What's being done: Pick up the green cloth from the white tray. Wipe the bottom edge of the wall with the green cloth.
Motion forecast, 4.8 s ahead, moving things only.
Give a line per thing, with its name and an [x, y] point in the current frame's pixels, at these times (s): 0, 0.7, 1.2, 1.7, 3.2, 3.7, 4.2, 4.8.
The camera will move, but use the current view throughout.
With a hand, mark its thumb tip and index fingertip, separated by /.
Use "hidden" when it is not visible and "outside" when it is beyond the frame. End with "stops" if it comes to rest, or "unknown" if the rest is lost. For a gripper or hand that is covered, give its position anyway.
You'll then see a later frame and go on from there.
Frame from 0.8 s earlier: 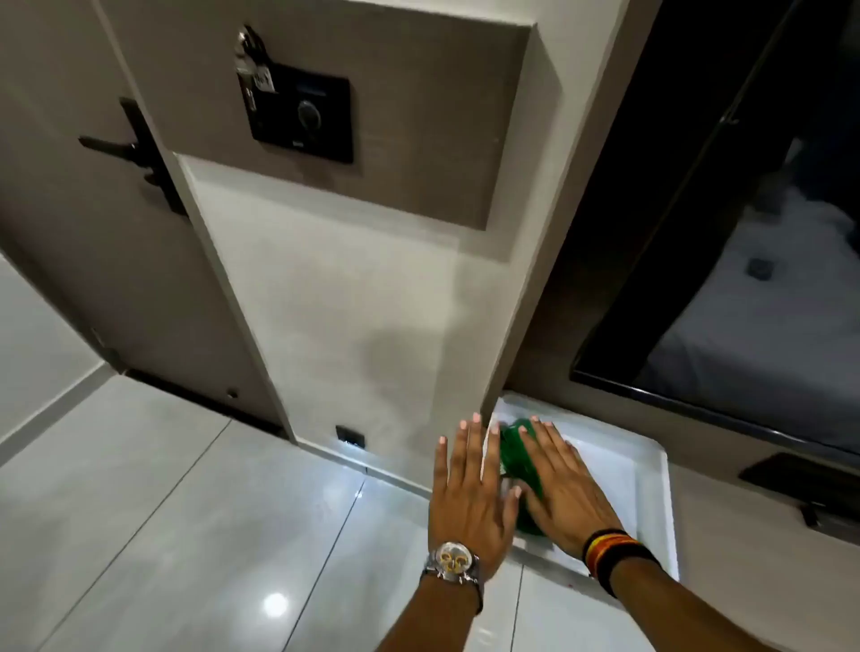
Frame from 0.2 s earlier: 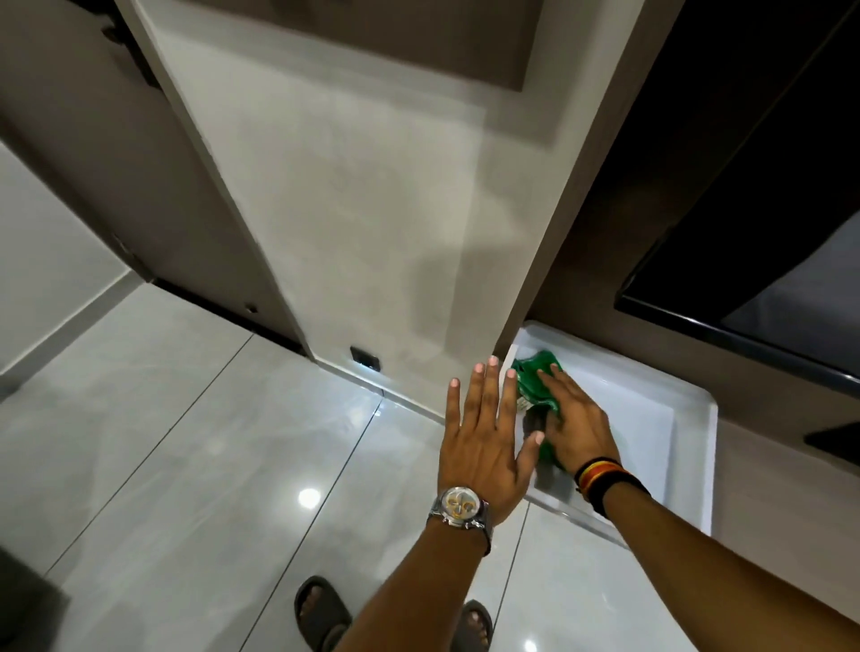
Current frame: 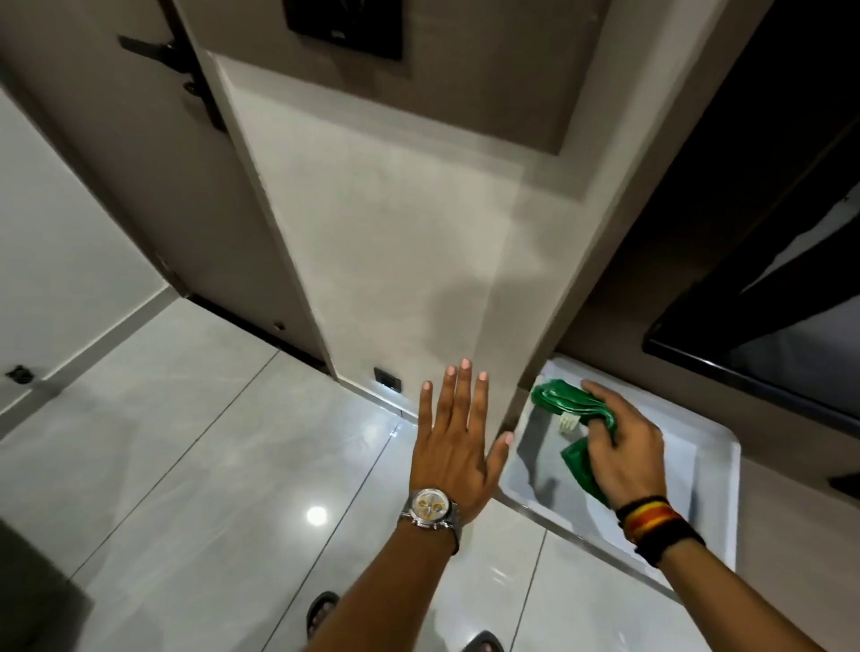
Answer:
green cloth: [580, 430] [370, 406] [403, 477] [409, 466] [402, 436] [384, 419] [367, 413] [402, 442]
left hand: [508, 429]/[482, 376] [336, 454]/[323, 417] [364, 496]/[351, 477] [389, 471]/[377, 455] [368, 448]/[358, 432] [368, 448]/[356, 433] stops
right hand: [600, 422]/[585, 385] [389, 402]/[371, 385] [418, 476]/[404, 465] [405, 483]/[403, 464] [396, 443]/[395, 427] [375, 426]/[373, 412] [359, 416]/[357, 402] [395, 450]/[390, 435]

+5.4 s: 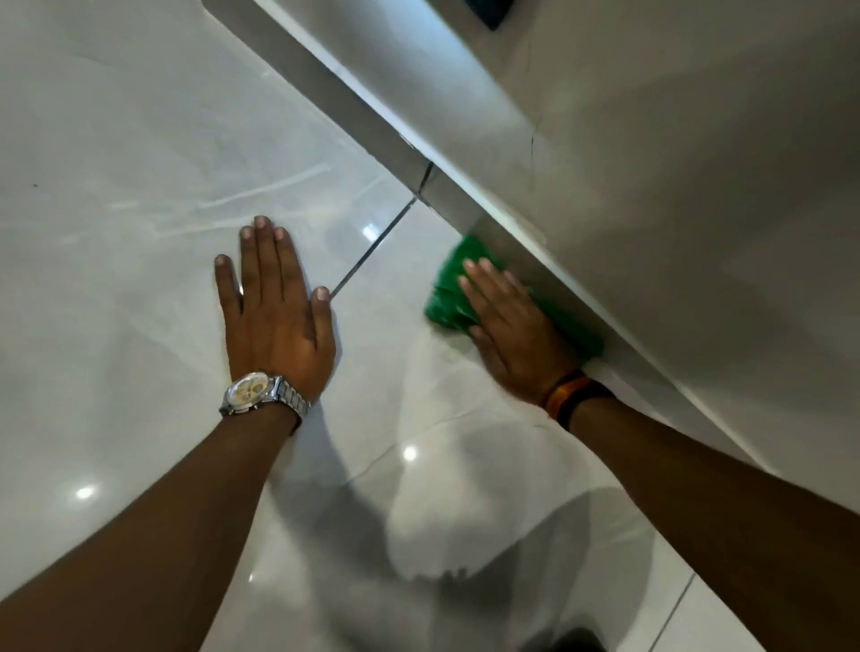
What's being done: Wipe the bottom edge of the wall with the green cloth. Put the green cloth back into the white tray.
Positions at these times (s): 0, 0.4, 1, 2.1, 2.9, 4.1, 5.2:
green cloth: [500, 304] [401, 219] [405, 222] [509, 331] [303, 135] hidden hidden
left hand: [312, 285]/[268, 225] [308, 279]/[265, 219] [310, 281]/[266, 219] [306, 282]/[264, 219] [210, 245]/[162, 183] unknown
right hand: [475, 318]/[469, 271] [370, 224]/[362, 172] [379, 226]/[375, 177] [487, 360]/[475, 304] [268, 157]/[264, 103] unknown

